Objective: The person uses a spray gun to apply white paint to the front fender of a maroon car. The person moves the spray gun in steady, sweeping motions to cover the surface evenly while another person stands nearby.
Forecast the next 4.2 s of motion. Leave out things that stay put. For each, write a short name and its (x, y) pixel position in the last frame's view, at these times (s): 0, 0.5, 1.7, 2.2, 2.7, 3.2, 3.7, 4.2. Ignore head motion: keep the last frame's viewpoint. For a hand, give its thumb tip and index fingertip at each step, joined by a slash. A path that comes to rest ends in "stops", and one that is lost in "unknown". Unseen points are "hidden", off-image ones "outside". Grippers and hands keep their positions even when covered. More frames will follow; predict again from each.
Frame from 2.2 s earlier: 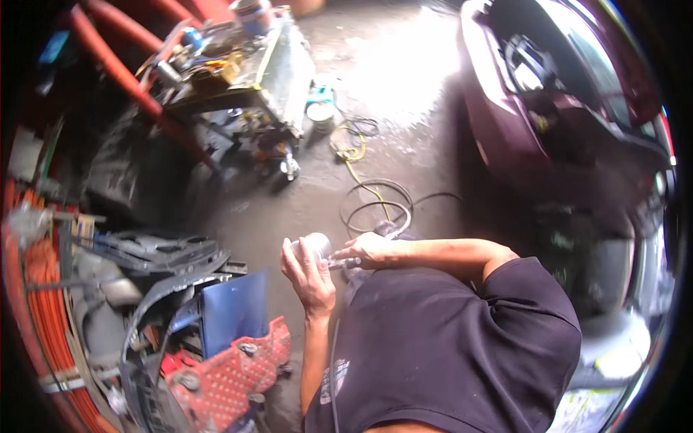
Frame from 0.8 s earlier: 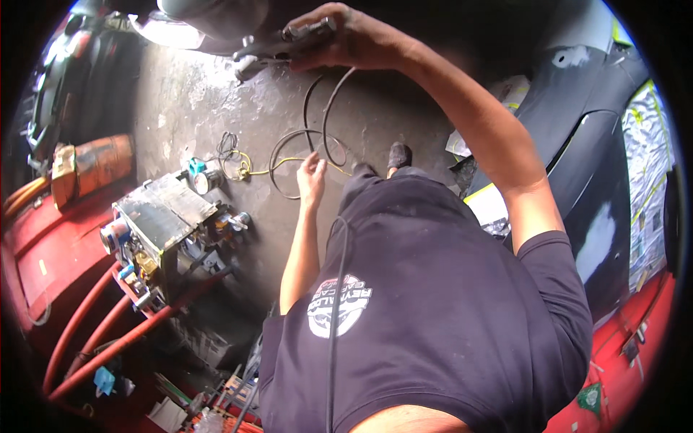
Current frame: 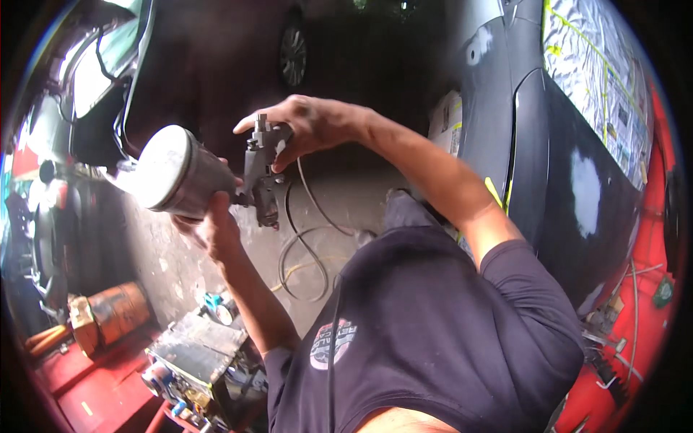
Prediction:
metal spray gun with paint cup: (222, 182) (297, 31) outside outside outside outside hidden hidden
long red air hose: (319, 208) (350, 106) outside outside outside outside outside outside
left hand: (219, 192)/(183, 161) (306, 27)/(257, 29) outside outside outside outside outside outside
right hand: (281, 174)/(243, 138) (294, 8)/(279, 19) outside outside outside outside unknown

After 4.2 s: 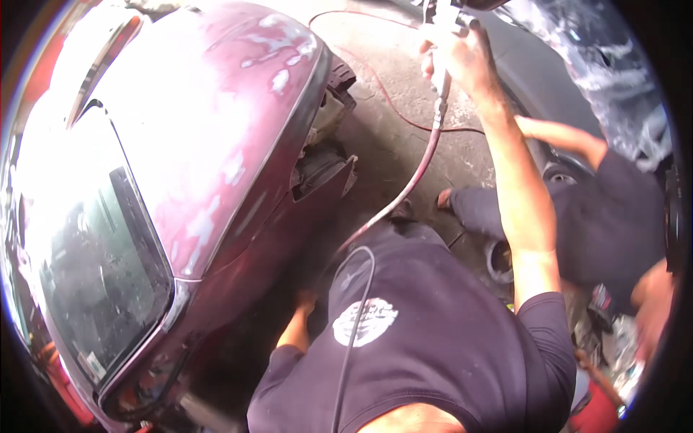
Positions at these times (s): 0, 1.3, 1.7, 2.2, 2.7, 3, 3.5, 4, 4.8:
metal spray gun with paint cup: (446, 13) outside outside outside outside outside (117, 15) (140, 44) (135, 58)
long red air hose: (403, 195) outside outside outside outside outside (155, 15) (151, 31) (143, 40)
left hand: (316, 291)/(312, 291) (464, 95)/(468, 105) (404, 41)/(408, 49) (342, 12)/(348, 18) outside outside (197, 14)/(198, 22) outside (162, 54)/(155, 65)
right hand: (427, 30)/(424, 41) outside outside outside outside outside (123, 13)/(120, 18) (148, 32)/(146, 39) (140, 47)/(141, 52)

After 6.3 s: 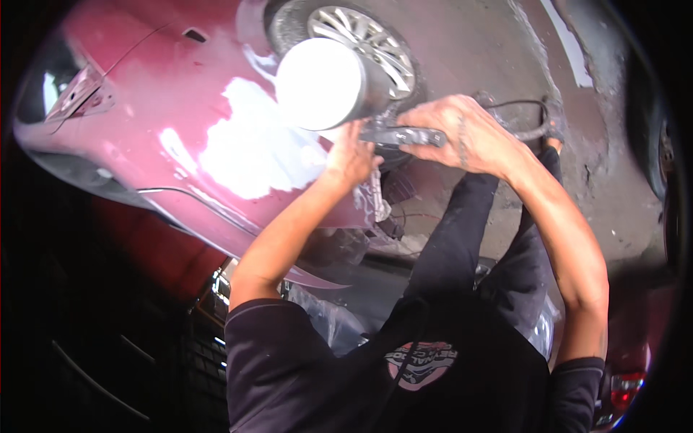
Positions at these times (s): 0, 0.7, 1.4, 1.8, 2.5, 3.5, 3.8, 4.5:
metal spray gun with paint cup: (357, 106) (297, 125) (340, 109) (362, 109) (363, 127) (332, 107) (322, 50) outside
long red air hose: (520, 104) (485, 112) (504, 110) (527, 106) (536, 108) (516, 99) (368, 127) (419, 59)
left hand: (375, 156)/(372, 132) (226, 131)/(194, 104) (313, 125)/(293, 101) (335, 98)/(336, 83) (370, 158)/(362, 132) (313, 102)/(301, 76) (375, 136)/(351, 106) (347, 96)/(304, 82)
right hand: (418, 147)/(408, 123) (363, 173)/(346, 147) (391, 158)/(382, 134) (417, 151)/(412, 127) (423, 168)/(416, 147) (397, 152)/(388, 125) (363, 106)/(356, 78) (372, 27)/(358, 15)

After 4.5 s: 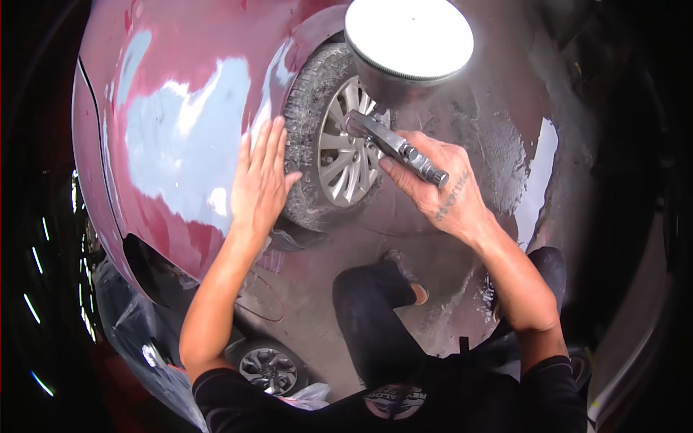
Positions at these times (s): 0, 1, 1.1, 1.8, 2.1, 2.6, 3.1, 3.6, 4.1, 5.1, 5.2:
metal spray gun with paint cup: (390, 91) (370, 168) (361, 173) (335, 195) (341, 198) (335, 196) (366, 179) (380, 165) (383, 157) (400, 143) (398, 143)
long red air hose: (390, 233) (399, 261) (395, 272) (370, 288) (370, 288) (372, 292) (365, 276) (371, 269) (371, 263) stops
left hand: (299, 175)/(282, 128) (298, 223)/(269, 202) (301, 190)/(270, 167) (291, 210)/(244, 215) (262, 245)/(225, 256) (267, 241)/(229, 253) (422, 245)/(424, 232) (428, 233)/(432, 224) (429, 229)/(431, 220) (437, 224)/(437, 217) (437, 225)/(438, 218)
right hand: (388, 166)/(392, 143) (388, 227)/(381, 208) (383, 235)/(376, 217) (356, 248)/(347, 229) (362, 250)/(353, 231) (360, 249)/(351, 231) (382, 241)/(373, 220) (390, 230)/(388, 211) (394, 222)/(385, 200) (404, 216)/(400, 192) (405, 218)/(400, 195)

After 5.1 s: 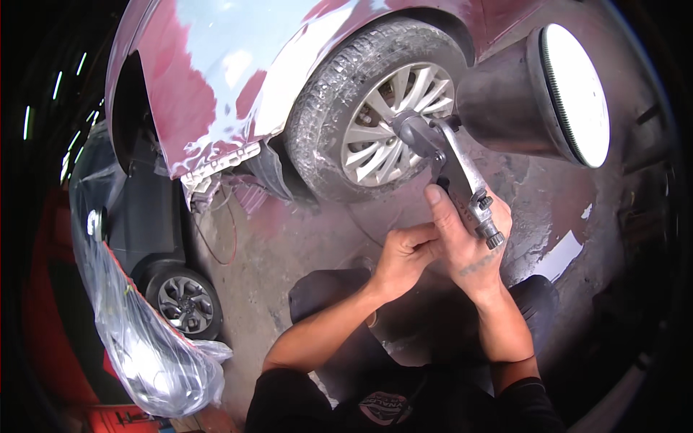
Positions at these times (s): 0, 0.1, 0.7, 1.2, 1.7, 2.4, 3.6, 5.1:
metal spray gun with paint cup: (472, 113) (469, 111) (453, 105) (448, 115) (470, 89) (411, 130) (385, 146) (431, 75)
long red air hose: (361, 228) (362, 229) (368, 227) (363, 231) (364, 231) (349, 235) (339, 236) (349, 239)
left hand: (446, 243)/(450, 236) (445, 245)/(449, 238) (446, 243)/(451, 231) (445, 243)/(449, 233) (449, 247)/(456, 228) (433, 236)/(444, 230) (426, 231)/(421, 224) (433, 226)/(444, 222)
right hand: (429, 197)/(440, 166) (428, 200)/(438, 171) (424, 196)/(433, 166) (420, 203)/(429, 175) (433, 185)/(441, 157) (399, 222)/(405, 193) (367, 225)/(372, 200) (408, 180)/(411, 150)

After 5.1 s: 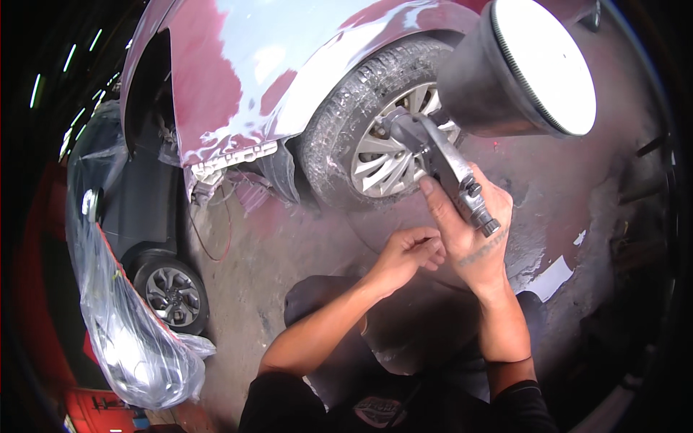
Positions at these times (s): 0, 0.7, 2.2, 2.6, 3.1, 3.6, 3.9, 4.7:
metal spray gun with paint cup: (459, 100) (443, 106) (380, 102) (432, 76) (399, 82) (402, 94) (512, 26) outside
long red air hose: (366, 245) (362, 244) (336, 252) (337, 258) (334, 257) (342, 255) (451, 295) (477, 283)
right hand: (426, 193)/(433, 166) (417, 203)/(428, 178) (365, 199)/(373, 169) (388, 177)/(399, 150) (374, 189)/(383, 163) (378, 191)/(386, 167) (455, 98)/(460, 105) (459, 68)/(467, 64)

